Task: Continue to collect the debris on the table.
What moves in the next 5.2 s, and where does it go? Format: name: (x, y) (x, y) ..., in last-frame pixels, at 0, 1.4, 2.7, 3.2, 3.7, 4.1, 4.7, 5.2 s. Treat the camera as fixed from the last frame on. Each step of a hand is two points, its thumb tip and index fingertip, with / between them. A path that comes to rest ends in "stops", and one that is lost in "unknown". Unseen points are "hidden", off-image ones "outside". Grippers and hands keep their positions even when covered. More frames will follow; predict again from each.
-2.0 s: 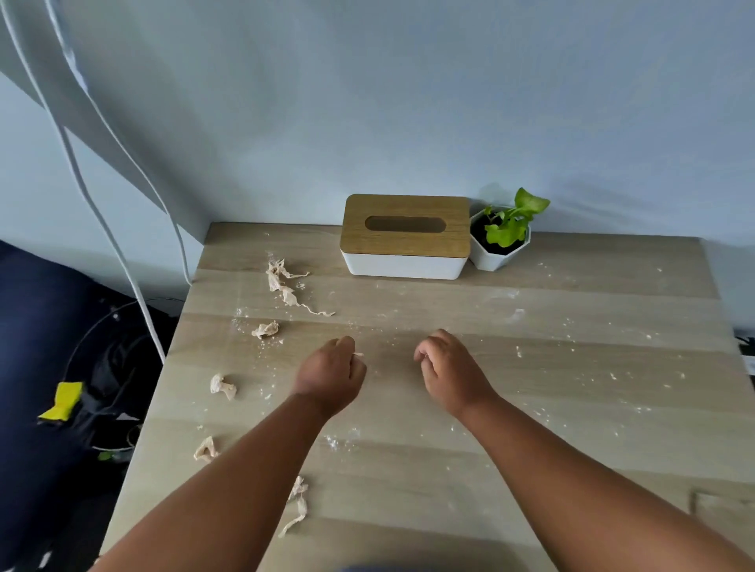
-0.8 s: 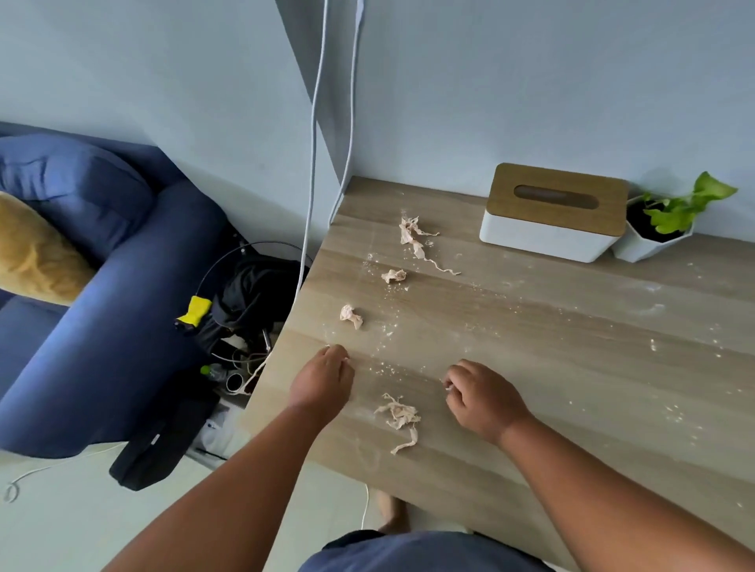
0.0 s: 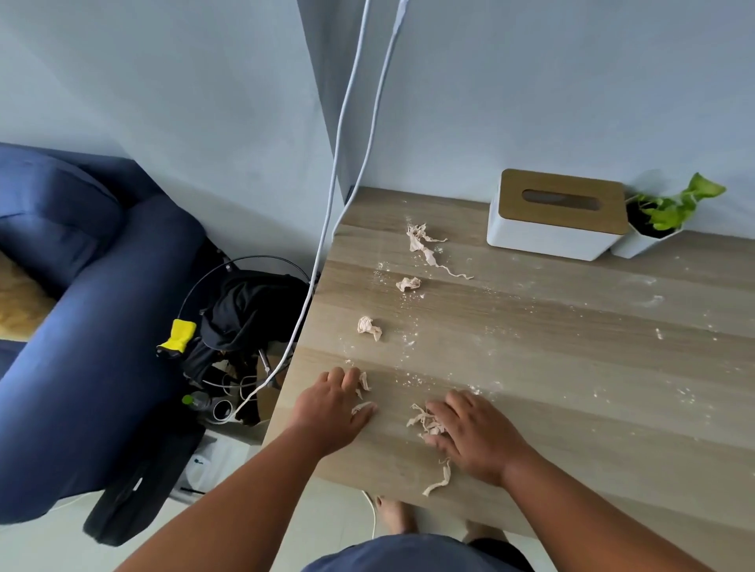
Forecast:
crumpled beige paper scrap with tail: (428, 425) (435, 410) hidden hidden hidden hidden hidden hidden
long shredded beige paper scrap: (422, 244) (422, 244) (422, 244) (422, 244) (422, 244) (415, 236) (415, 245) (431, 258)
left hand: (374, 404)/(355, 374) (359, 385)/(356, 384) (353, 336)/(345, 354) (374, 321)/(361, 312) (375, 324)/(367, 325) (374, 316)/(367, 319) (375, 304)/(368, 312) (363, 311)/(359, 315)
right hand: (428, 437)/(430, 405) (450, 417)/(437, 404) (438, 342)/(451, 348) (427, 293)/(436, 296) (410, 281)/(417, 278) (420, 248)/(424, 248) (425, 250)/(422, 244) (453, 272)/(441, 256)

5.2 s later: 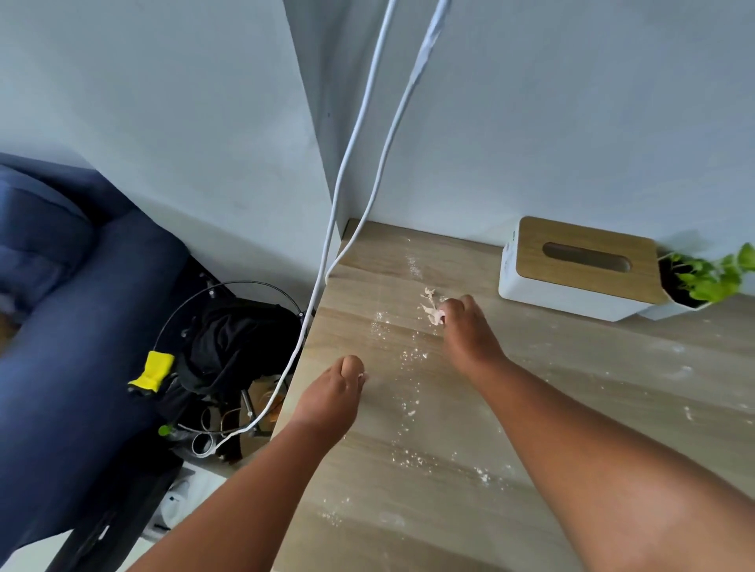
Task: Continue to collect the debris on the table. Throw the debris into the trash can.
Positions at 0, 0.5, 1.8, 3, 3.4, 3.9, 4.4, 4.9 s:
long shredded beige paper scrap: (434, 310) (463, 353) (524, 432) hidden hidden hidden hidden hidden
left hand: (356, 376)/(351, 380) (371, 395)/(351, 406) (432, 293)/(424, 292) (410, 395)/(404, 404) (475, 479)/(448, 488) (548, 553)/outside outside outside
right hand: (459, 332)/(445, 311) (461, 363)/(471, 363) (542, 407)/(539, 411) (585, 464)/(581, 464) outside outside outside outside

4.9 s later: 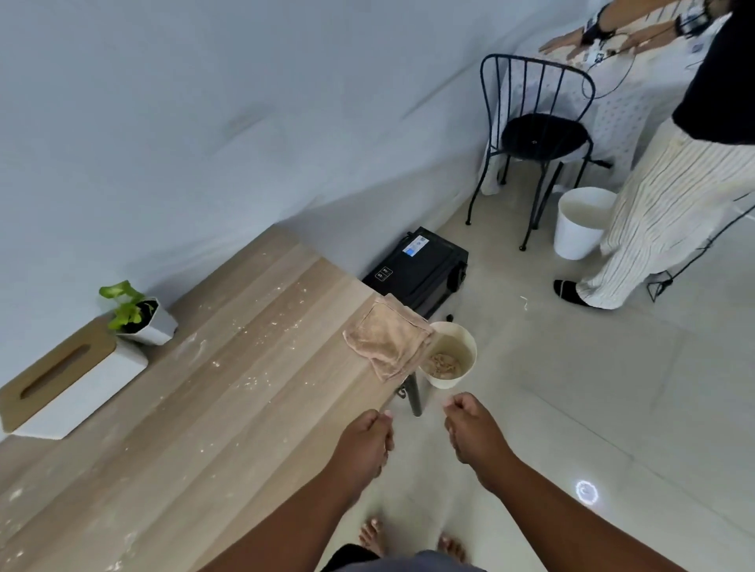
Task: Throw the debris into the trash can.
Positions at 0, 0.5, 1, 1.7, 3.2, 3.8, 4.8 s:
left hand: (387, 418)/(389, 439) (454, 369)/(451, 385) (477, 315)/(482, 323) (479, 310)/(488, 314) (455, 351)/(450, 344) (453, 347)/(439, 342) (462, 299)/(461, 296)
right hand: (445, 404)/(443, 413) (503, 372)/(501, 382) (513, 315)/(511, 322) (512, 293)/(514, 300) (474, 339)/(467, 337) (467, 335)/(463, 328) (491, 287)/(485, 285)

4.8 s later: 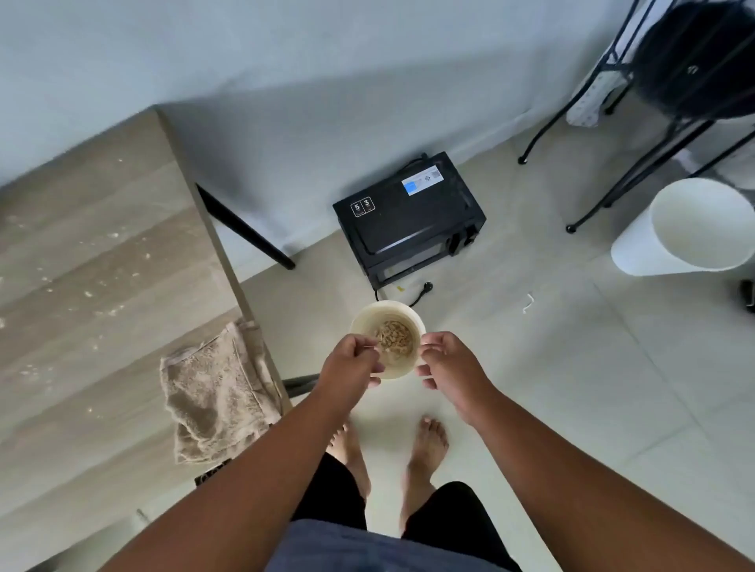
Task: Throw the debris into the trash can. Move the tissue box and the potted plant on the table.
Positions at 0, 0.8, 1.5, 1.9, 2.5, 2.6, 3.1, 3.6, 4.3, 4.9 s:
small green plant in white pot: hidden outside outside outside outside outside outside outside (30, 140) (55, 125)
left hand: (374, 353)/(378, 346) (82, 472)/(84, 461) outside outside outside outside outside outside stops
right hand: (427, 352)/(421, 342) (192, 415)/(174, 413) outside outside outside outside outside outside outside/(23, 117) (24, 157)/(42, 105)

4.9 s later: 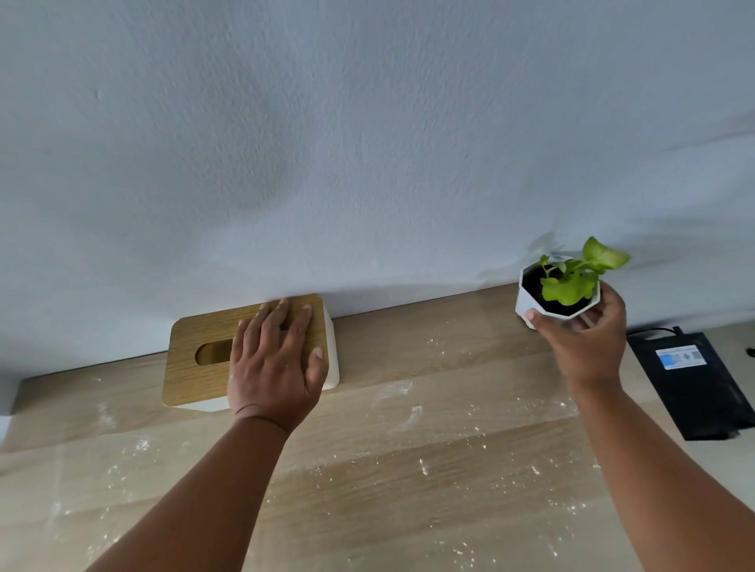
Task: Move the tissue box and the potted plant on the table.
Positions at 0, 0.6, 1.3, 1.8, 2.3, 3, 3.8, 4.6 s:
white tissue box with wooden lid: (249, 353) (249, 353) (249, 353) (249, 353) (249, 353) (265, 355) (434, 328) (451, 314)
left hand: (312, 348)/(299, 310) (312, 347)/(299, 310) (314, 347)/(301, 310) (273, 356)/(266, 307) (201, 400)/(146, 358) (223, 406)/(179, 359) (401, 376)/(364, 331) (424, 352)/(386, 318)
right hand: (530, 314)/(578, 278) (531, 314)/(582, 279) (503, 377)/(578, 356) (336, 410)/(387, 358) (278, 403)/(338, 337) (284, 401)/(336, 339) (478, 366)/(520, 311) (505, 342)/(540, 287)

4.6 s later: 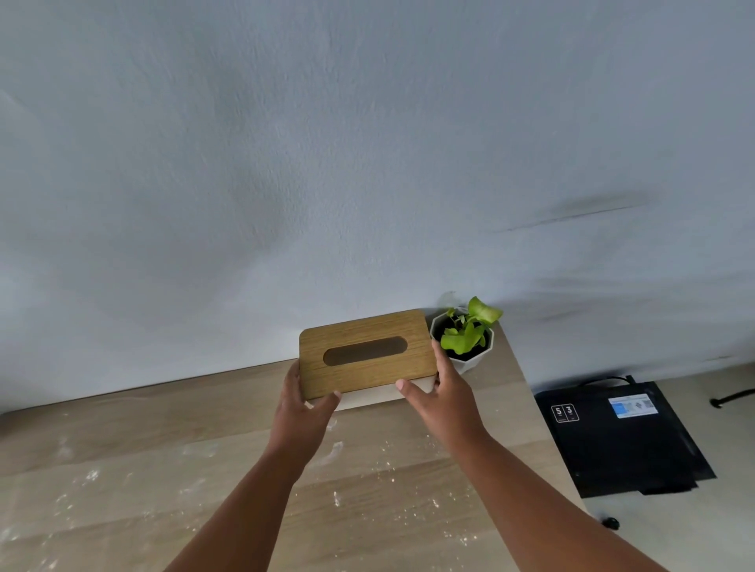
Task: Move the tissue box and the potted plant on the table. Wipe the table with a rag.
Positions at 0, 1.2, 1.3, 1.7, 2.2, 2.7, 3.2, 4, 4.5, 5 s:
beige rag: hidden outside outside outside outside outside (538, 537) outside (477, 436) (542, 520)
left hand: (336, 390)/(308, 360) (309, 495)/(265, 442) (304, 529)/(267, 476) outside outside outside outside stops
right hand: (398, 382)/(434, 335) (411, 471)/(455, 403) (423, 499)/(460, 433) outside outside outside outside/(517, 530) outside (455, 485)/(458, 440) outside/(520, 529)

